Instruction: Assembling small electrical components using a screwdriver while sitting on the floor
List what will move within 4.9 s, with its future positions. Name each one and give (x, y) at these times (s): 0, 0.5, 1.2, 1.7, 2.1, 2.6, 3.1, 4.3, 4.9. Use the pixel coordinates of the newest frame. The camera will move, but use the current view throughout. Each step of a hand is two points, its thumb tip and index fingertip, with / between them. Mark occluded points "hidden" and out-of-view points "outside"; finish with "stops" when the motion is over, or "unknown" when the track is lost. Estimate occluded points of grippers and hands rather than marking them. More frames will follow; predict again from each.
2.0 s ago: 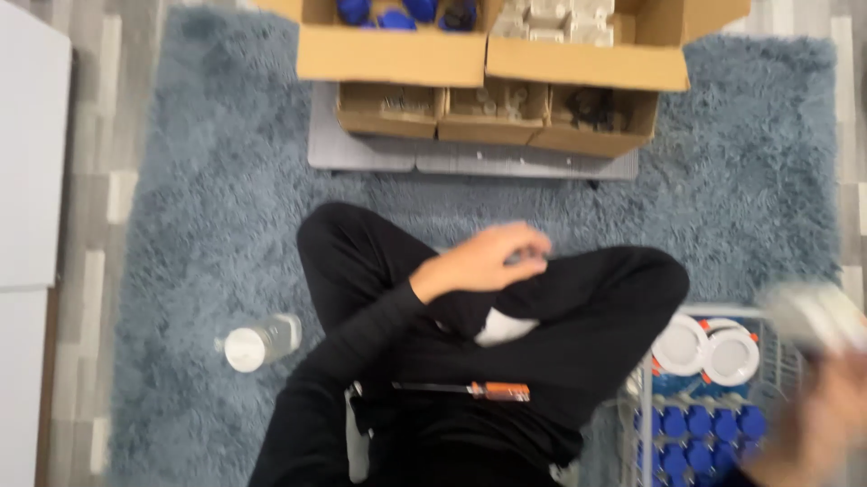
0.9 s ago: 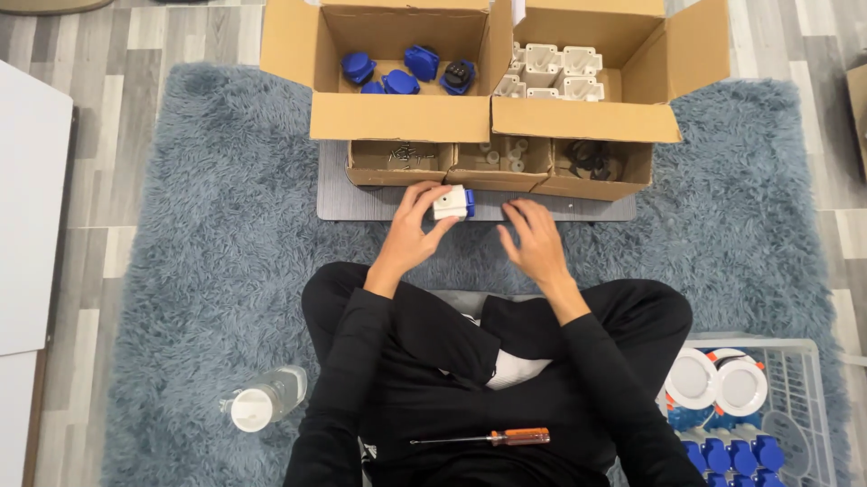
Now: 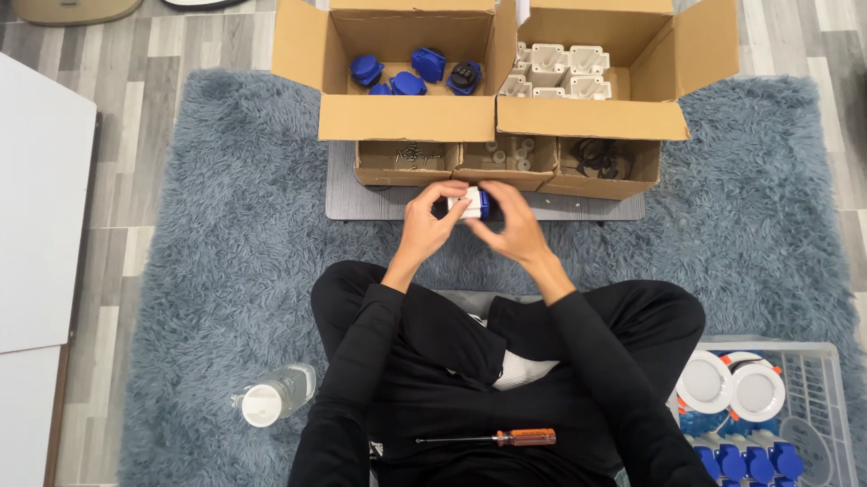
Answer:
orange-handled screwdriver: (492, 438) (492, 438) (492, 438) (492, 438) (492, 438) (492, 438) (492, 438) (571, 238) (568, 237)
left hand: (469, 201)/(467, 194) (478, 203)/(453, 203) (476, 204)/(450, 201) (471, 202)/(448, 201) (465, 201)/(471, 193) (494, 187)/(482, 185) (503, 392)/(494, 378) (493, 225)/(495, 187) (492, 220)/(494, 199)
right hand: (469, 217)/(482, 185) (457, 218)/(472, 190) (457, 214)/(473, 188) (457, 214)/(473, 188) (458, 215)/(474, 188) (458, 216)/(479, 193) (457, 214)/(478, 185) (616, 253)/(614, 242) (610, 240)/(604, 236)

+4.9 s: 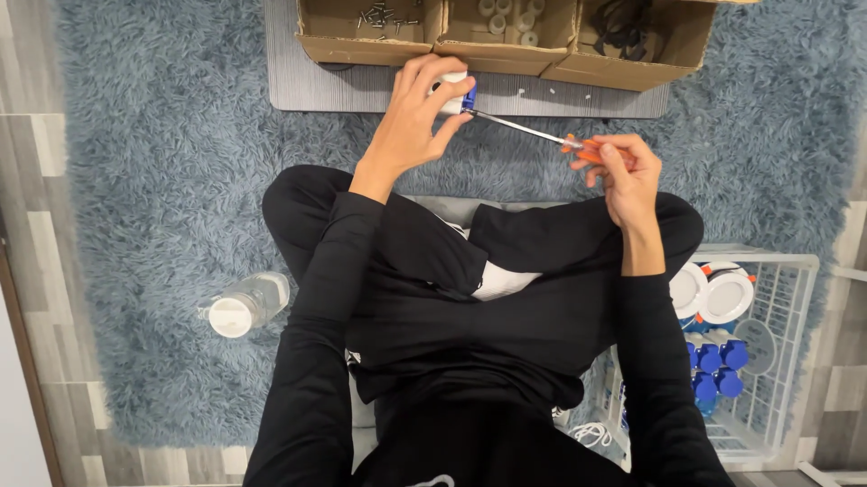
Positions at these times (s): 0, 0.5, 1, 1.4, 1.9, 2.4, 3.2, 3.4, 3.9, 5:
orange-handled screwdriver: (555, 139) (557, 132) (555, 132) (556, 135) (560, 129) stops
left hand: (467, 118)/(471, 88) (465, 115)/(472, 83) (459, 119)/(467, 78) (460, 122)/(469, 83) (460, 122)/(469, 83) (463, 122)/(473, 87) (463, 119)/(471, 85) (464, 118)/(471, 85) (463, 115)/(471, 80) (477, 109)/(477, 70)
right hand: (604, 147)/(598, 142) (594, 147)/(599, 137) (600, 131)/(595, 129) (606, 126)/(599, 131) (603, 130)/(603, 121) (611, 135)/(617, 117) (609, 127)/(618, 110) (621, 105)/(600, 115) (616, 109)/(608, 112) (604, 148)/(612, 136)

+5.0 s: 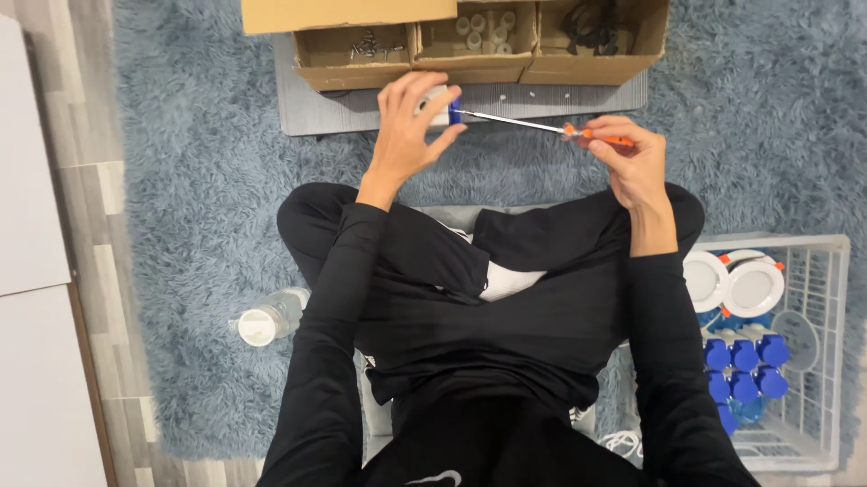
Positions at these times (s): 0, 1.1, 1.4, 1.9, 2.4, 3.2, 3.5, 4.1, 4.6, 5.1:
left hand: (464, 125)/(459, 90) (450, 130)/(444, 80) (446, 142)/(459, 106) (469, 138)/(462, 114) (462, 124)/(458, 113) (455, 131)/(460, 106) stops
right hand: (592, 147)/(598, 135) (603, 137)/(603, 119) (611, 129)/(606, 120) (605, 129)/(601, 120) (608, 128)/(602, 121) (589, 138)/(586, 126) (579, 145)/(582, 117) (599, 112)/(576, 126) (590, 141)/(598, 103) (601, 110)/(590, 102)

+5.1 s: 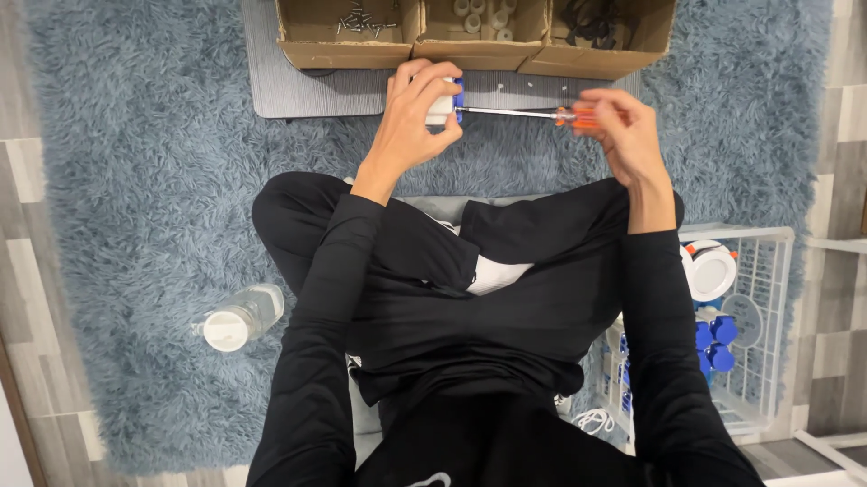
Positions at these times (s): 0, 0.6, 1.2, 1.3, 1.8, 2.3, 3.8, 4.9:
orange-handled screwdriver: (547, 115) (551, 111) (551, 110) (550, 112) (551, 110) (550, 111) (556, 120) (632, 124)
left hand: (454, 117)/(458, 93) (458, 117)/(468, 84) (456, 114)/(466, 80) (455, 114)/(466, 80) (456, 113)/(466, 81) (453, 112)/(463, 79) (464, 105)/(472, 98) (405, 123)/(387, 103)
right hand: (598, 103)/(586, 94) (604, 83)/(585, 109) (590, 120)/(587, 94) (601, 94)/(582, 107) (584, 124)/(587, 100) (586, 122)/(593, 103) (585, 137)/(594, 128) (659, 159)/(662, 147)

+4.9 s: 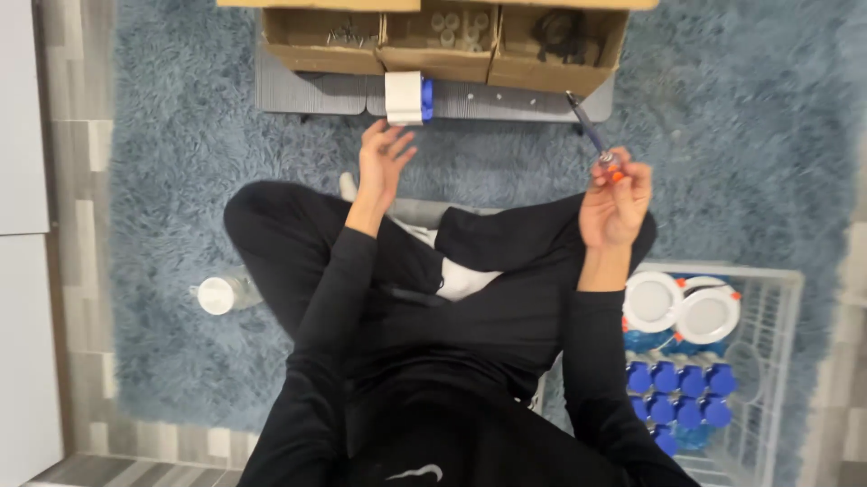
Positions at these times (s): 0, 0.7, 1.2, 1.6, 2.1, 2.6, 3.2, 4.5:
orange-handled screwdriver: (597, 142) (561, 189) (563, 170) (545, 155) (532, 148) (531, 151) (529, 152) (522, 155)
gray low lap table: (447, 101) (463, 127) (459, 128) (447, 92) stops
left hand: (392, 137)/(383, 120) (416, 171)/(419, 121) (411, 171)/(416, 127) (381, 144)/(389, 132) (412, 131)/(406, 77) (410, 130)/(418, 97) (434, 120)/(437, 98) (429, 121)/(437, 101)
right hand: (625, 177)/(628, 165) (587, 216)/(589, 205) (596, 197)/(596, 181) (599, 171)/(599, 159) (588, 152)/(587, 147) (586, 152)/(583, 145) (585, 149)/(582, 143) (573, 135)/(554, 142)

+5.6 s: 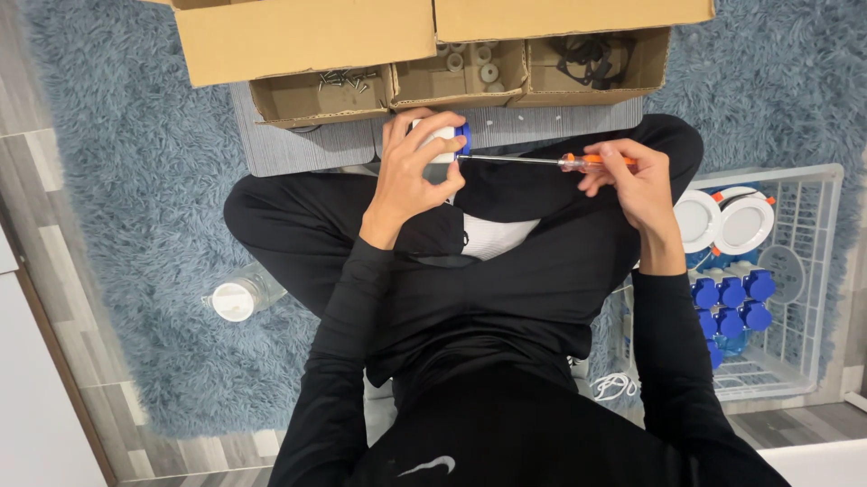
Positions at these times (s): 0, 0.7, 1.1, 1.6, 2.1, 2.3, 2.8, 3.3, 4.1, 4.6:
orange-handled screwdriver: (551, 161) (567, 166) (567, 162) (580, 144) (574, 158) (567, 162) (555, 165) stops
left hand: (457, 160)/(465, 143) (478, 165)/(484, 152) (404, 110)/(386, 107) (448, 165)/(426, 130) (457, 159)/(454, 117) (457, 155)/(458, 133) (458, 156)/(460, 147) stops
right hand: (606, 147)/(590, 148) (624, 161)/(615, 153) (624, 161)/(616, 155) (634, 168)/(635, 152) (643, 159)/(629, 149) (636, 160)/(622, 151) (620, 159)/(606, 153) (620, 160)/(609, 152) (592, 160)/(588, 148) (591, 158)/(592, 142)

